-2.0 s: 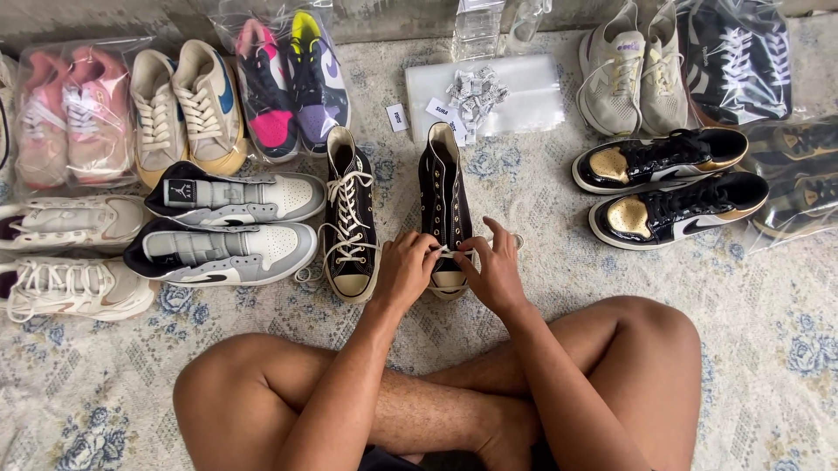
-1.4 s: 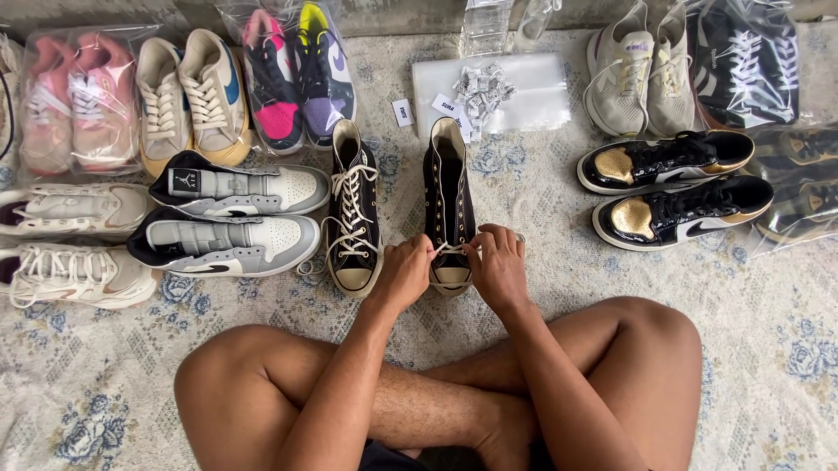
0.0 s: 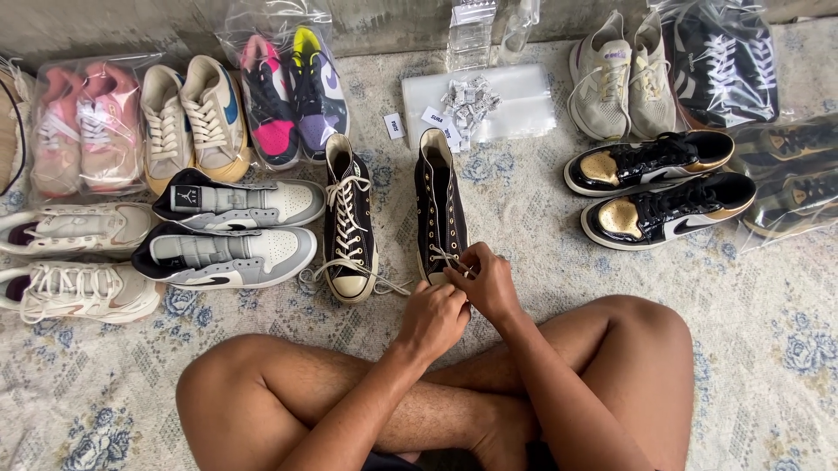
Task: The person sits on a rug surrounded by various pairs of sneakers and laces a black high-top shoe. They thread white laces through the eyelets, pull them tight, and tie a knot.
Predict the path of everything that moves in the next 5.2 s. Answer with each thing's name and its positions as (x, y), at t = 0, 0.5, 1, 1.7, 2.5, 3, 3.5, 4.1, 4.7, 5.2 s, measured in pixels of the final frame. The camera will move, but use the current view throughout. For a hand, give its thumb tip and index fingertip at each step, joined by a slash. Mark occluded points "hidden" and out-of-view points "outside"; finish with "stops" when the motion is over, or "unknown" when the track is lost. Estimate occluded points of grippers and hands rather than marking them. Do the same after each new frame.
left hand: (468, 305)/(457, 309) (470, 317)/(458, 323) (422, 275)/(416, 268) (452, 267)/(442, 249) (450, 259)/(445, 247) (445, 255)/(444, 249) (444, 255)/(446, 250) stops
right hand: (446, 272)/(462, 263) (452, 271)/(460, 276) (459, 258)/(455, 269) (459, 258)/(457, 262) (470, 257)/(469, 265) (469, 260)/(468, 268) (465, 261)/(463, 260) (462, 264)/(459, 259) (460, 267)/(460, 270) (462, 252)/(459, 270)

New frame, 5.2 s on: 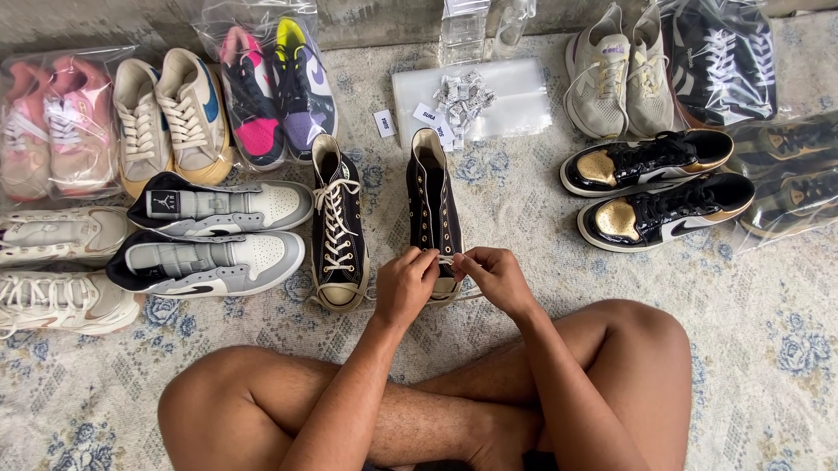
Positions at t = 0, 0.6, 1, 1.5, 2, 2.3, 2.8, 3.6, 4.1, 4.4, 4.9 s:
white shoelace: (445, 262) (447, 262) (449, 263) (443, 260) (437, 256) (433, 258) (420, 254) (433, 266) (442, 267) stops
left hand: (432, 259)/(435, 252) (436, 260)/(436, 255) (438, 260)/(441, 256) (422, 256)/(426, 250) (446, 266)/(453, 250) (418, 243)/(423, 234) (386, 236)/(390, 228) (425, 277)/(447, 240) (447, 287)/(451, 286) (445, 283)/(449, 279) (424, 256)/(429, 254)
right hand: (457, 258)/(454, 276) (458, 265)/(456, 283) (460, 264)/(456, 282) (461, 266)/(455, 282) (452, 265)/(447, 284) (453, 266)/(447, 285) (452, 274)/(451, 293) (463, 282)/(464, 300) (462, 287)/(463, 304) (458, 284)/(459, 302) (459, 274)/(458, 293)

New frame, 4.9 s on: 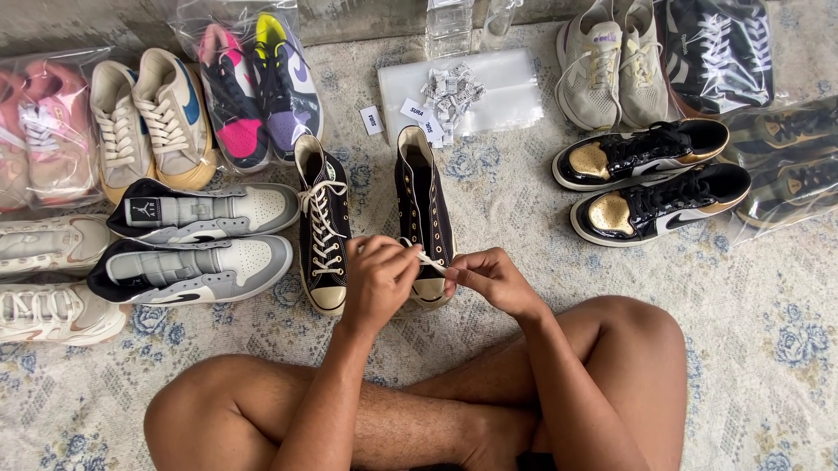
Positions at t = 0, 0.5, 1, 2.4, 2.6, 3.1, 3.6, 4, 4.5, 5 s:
white shoelace: (429, 262) (398, 255) (386, 255) (403, 255) (400, 255) (400, 251) (401, 252) (401, 265) (421, 260) (431, 262)
left hand: (414, 255)/(419, 253) (343, 229)/(341, 222) (306, 225)/(308, 220) (367, 238)/(375, 228) (360, 234)/(366, 226) (359, 235)/(361, 227) (359, 237)/(359, 229) (378, 272)/(385, 243) (438, 276)/(441, 270) (429, 268)/(431, 261)
right hand: (449, 274)/(449, 293) (449, 277)/(448, 295) (454, 279)/(454, 296) (441, 275)/(435, 288) (441, 277)/(435, 290) (447, 265)/(442, 275) (451, 252)/(446, 264) (449, 258)/(452, 272) (442, 269)/(439, 279) (451, 267)/(445, 254)

